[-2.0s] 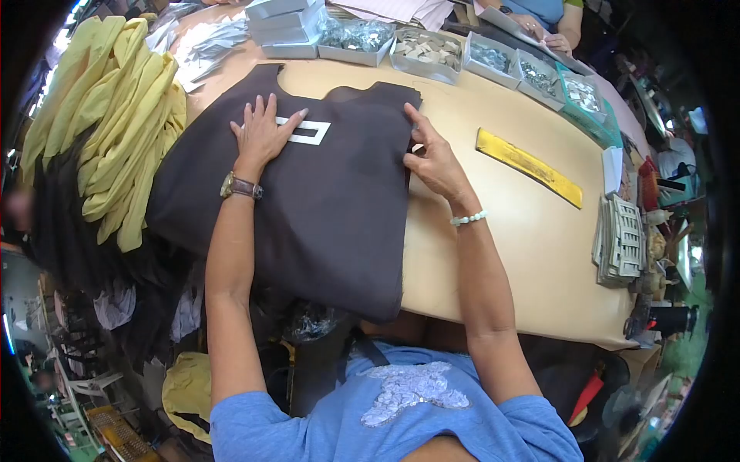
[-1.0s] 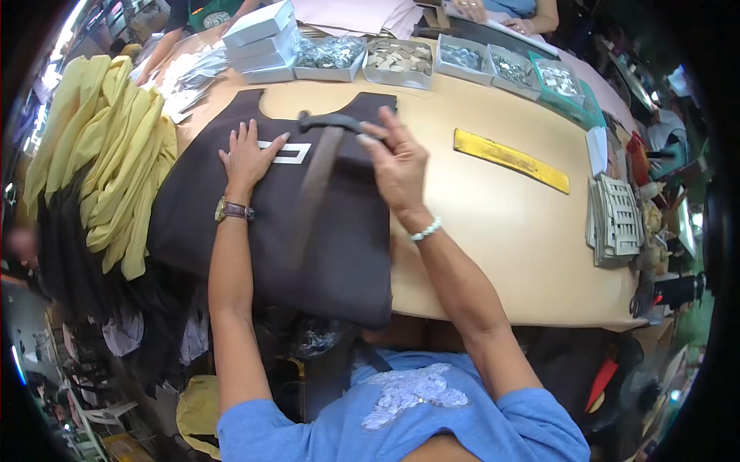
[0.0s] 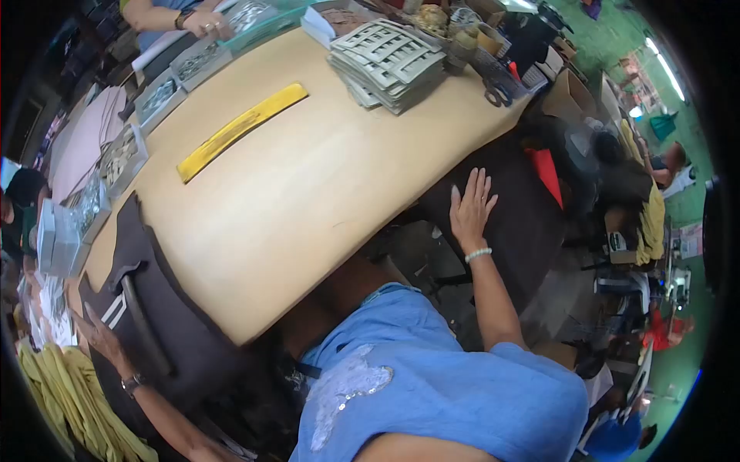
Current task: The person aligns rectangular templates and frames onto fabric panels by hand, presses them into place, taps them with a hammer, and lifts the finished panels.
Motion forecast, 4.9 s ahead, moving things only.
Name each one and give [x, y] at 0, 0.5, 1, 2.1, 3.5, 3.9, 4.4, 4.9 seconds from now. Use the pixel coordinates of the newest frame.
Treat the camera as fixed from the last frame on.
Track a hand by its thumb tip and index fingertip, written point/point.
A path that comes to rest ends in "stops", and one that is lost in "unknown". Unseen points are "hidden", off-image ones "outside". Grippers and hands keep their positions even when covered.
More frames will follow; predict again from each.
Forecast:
yellow rectangular template: [239, 127] [239, 127] [239, 127] [239, 127] [231, 132] [222, 118] [268, 196] [280, 199]
dark brown fabric panel: [515, 214] [514, 217] [518, 215] [507, 151] [264, 228] stops
left hand: [86, 305]/[69, 304] [213, 278]/[168, 254] [273, 270]/[236, 238] [430, 236]/[388, 167] [328, 254]/[284, 227] [327, 256]/[285, 229] [315, 259]/[288, 245] [240, 261]/[212, 252]
right hand: [452, 189]/[476, 171] [465, 176]/[466, 169] [479, 166]/[479, 174] [550, 103]/[531, 98] [237, 128]/[235, 116] [199, 121]/[202, 111] [240, 179]/[237, 169] [350, 154]/[355, 130]

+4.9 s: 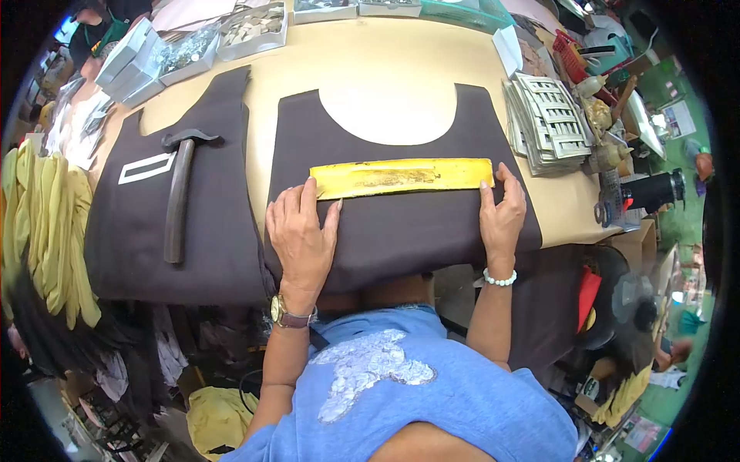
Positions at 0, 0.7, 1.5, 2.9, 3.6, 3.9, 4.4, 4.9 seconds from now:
yellow rectangular template: [402, 176] [400, 162] stops
left hand: [331, 206]/[311, 180] [331, 202]/[317, 175] [332, 201]/[317, 175] [354, 197]/[349, 170] [378, 204]/[375, 172] [380, 198]/[374, 171] stops
right hand: [486, 183]/[501, 167] [493, 182]/[502, 161] [491, 183]/[502, 160] [473, 184]/[482, 173] [447, 196]/[470, 169] [463, 186]/[476, 168] [585, 136]/[588, 138] [571, 99]/[574, 101]

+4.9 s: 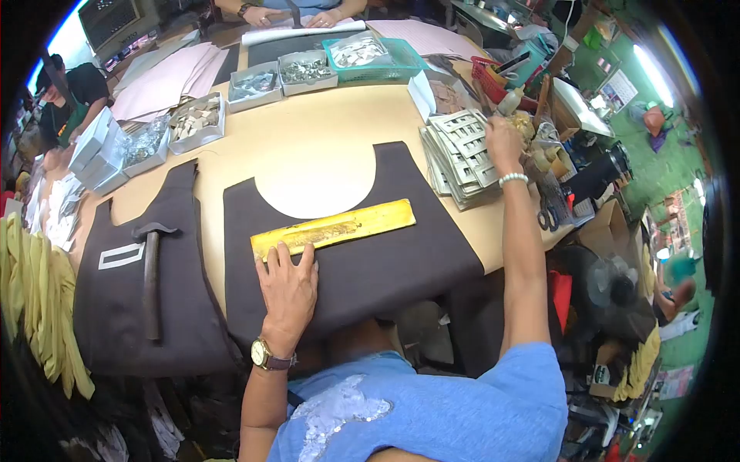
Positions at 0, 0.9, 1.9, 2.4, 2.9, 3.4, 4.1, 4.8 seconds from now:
white rectangular frame: hidden hidden [379, 187] [346, 257] [343, 257] [342, 258] [339, 258] [348, 253]
left hand: [312, 266]/[307, 245] [311, 265]/[306, 242] [271, 249]/[270, 221] [280, 260]/[268, 218] [287, 265]/[271, 218] [286, 266]/[273, 217] [284, 268]/[277, 223] [283, 294]/[302, 263]
right hand: [486, 124]/[490, 125] [466, 101]/[468, 103] [427, 189]/[426, 174] [377, 238]/[384, 217] [380, 238]/[386, 217] [388, 243]/[399, 223] [386, 247]/[389, 230] [287, 293]/[303, 252]

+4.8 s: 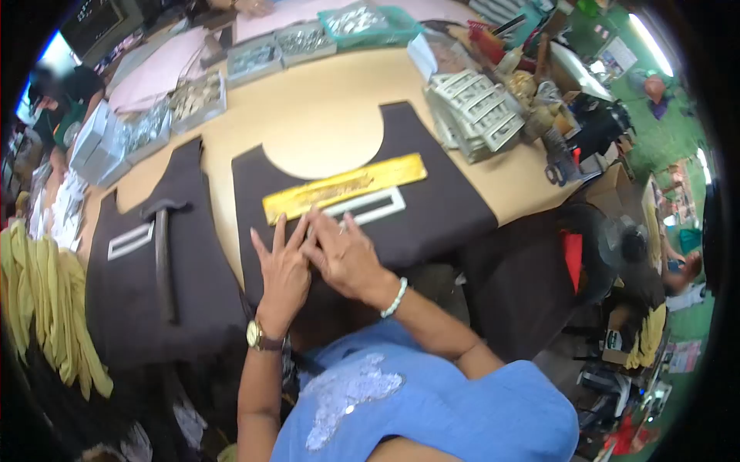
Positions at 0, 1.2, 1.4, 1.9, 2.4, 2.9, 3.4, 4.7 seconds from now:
yellow rectangular template: [346, 186] [346, 186] [346, 186] [302, 110] [299, 104] stops
dark brown fabric panel: [365, 226] [365, 226] [365, 226] [365, 226] [380, 247] [128, 420] [141, 326] [174, 284]
white rectangular frame: [362, 209] [351, 212] [351, 212] [351, 212] [370, 231] [195, 240] [31, 251] [131, 240]
left hand: [299, 256]/[317, 222] [295, 266]/[311, 236] [297, 275]/[300, 249] [287, 239]/[256, 217] [304, 266]/[296, 242] unknown
right hand: [304, 252]/[317, 209] [404, 226]/[400, 195] [411, 214]/[414, 186] [311, 121]/[310, 100] [452, 188]/[460, 182] unknown

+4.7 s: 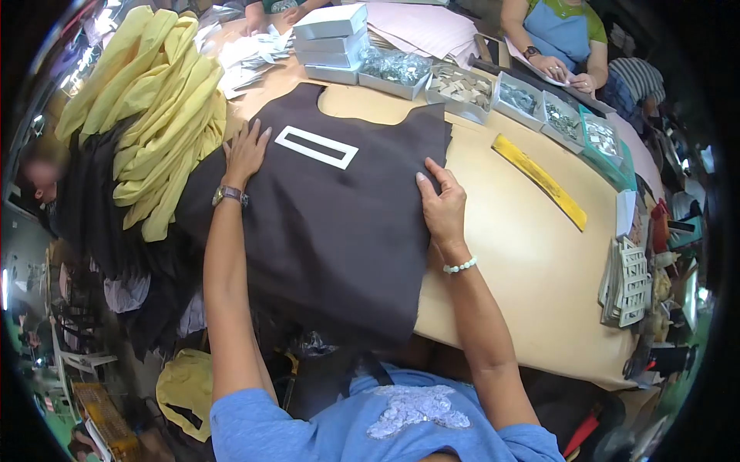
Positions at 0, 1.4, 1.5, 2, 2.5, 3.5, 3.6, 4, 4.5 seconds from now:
hammer: hidden hidden hidden [384, 165] [422, 178] [382, 200] [380, 203] [396, 193] [396, 193]
dark brown fabric panel: [324, 219] [332, 216] [333, 214] [329, 213] [337, 209] stops
dark brown fabric panel: [579, 436] [579, 436] [579, 436] [579, 436] [579, 436] [579, 436] [579, 436] [579, 436] [560, 443]
left hand: [268, 134]/[257, 120] [345, 145]/[318, 121] [338, 143]/[324, 122] [324, 151]/[320, 122] [327, 150]/[322, 122] [352, 149]/[318, 120] [345, 147]/[319, 120] [323, 142]/[320, 119] [460, 244]/[469, 195]
right hand: [421, 174]/[428, 160] [424, 194]/[427, 189] [405, 193]/[407, 181] [394, 176]/[390, 165] [441, 164]/[431, 157] [394, 183]/[380, 162] [409, 208]/[393, 180] [551, 372]/[572, 368] [568, 386]/[571, 385]

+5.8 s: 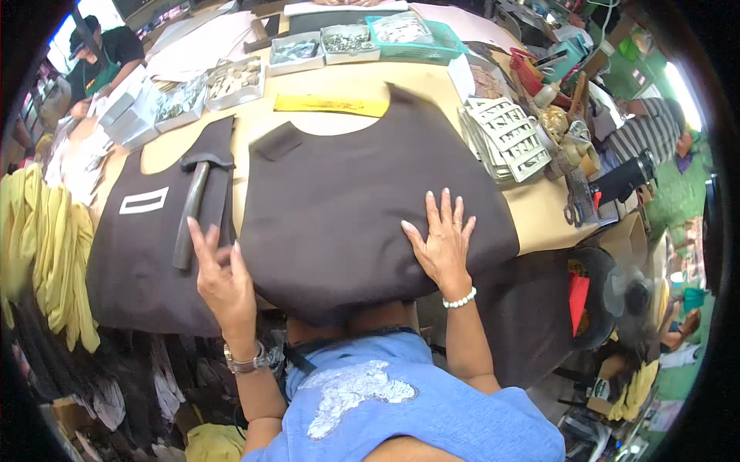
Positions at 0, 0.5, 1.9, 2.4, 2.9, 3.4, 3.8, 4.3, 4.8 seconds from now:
yellow rectangular template: [331, 105] [331, 105] [354, 179] [358, 165] [358, 165] [360, 164] [361, 166] [353, 167] [347, 171]
dark brown fabric panel: [370, 208] [366, 222] stops
left hand: [244, 248]/[203, 218] [399, 277]/[383, 229] [307, 211]/[289, 185] [305, 212]/[295, 188] [304, 212]/[290, 187] [305, 211]/[293, 188] [305, 212]/[294, 191] [305, 212]/[295, 191] [311, 204]/[308, 182]
right hand: [406, 225]/[433, 194] [403, 170]/[415, 149] [449, 177]/[454, 165] [452, 180]/[454, 163] [451, 181]/[453, 164] [449, 181]/[452, 163] [442, 184]/[440, 174] [439, 184]/[438, 173] [433, 180]/[436, 170]

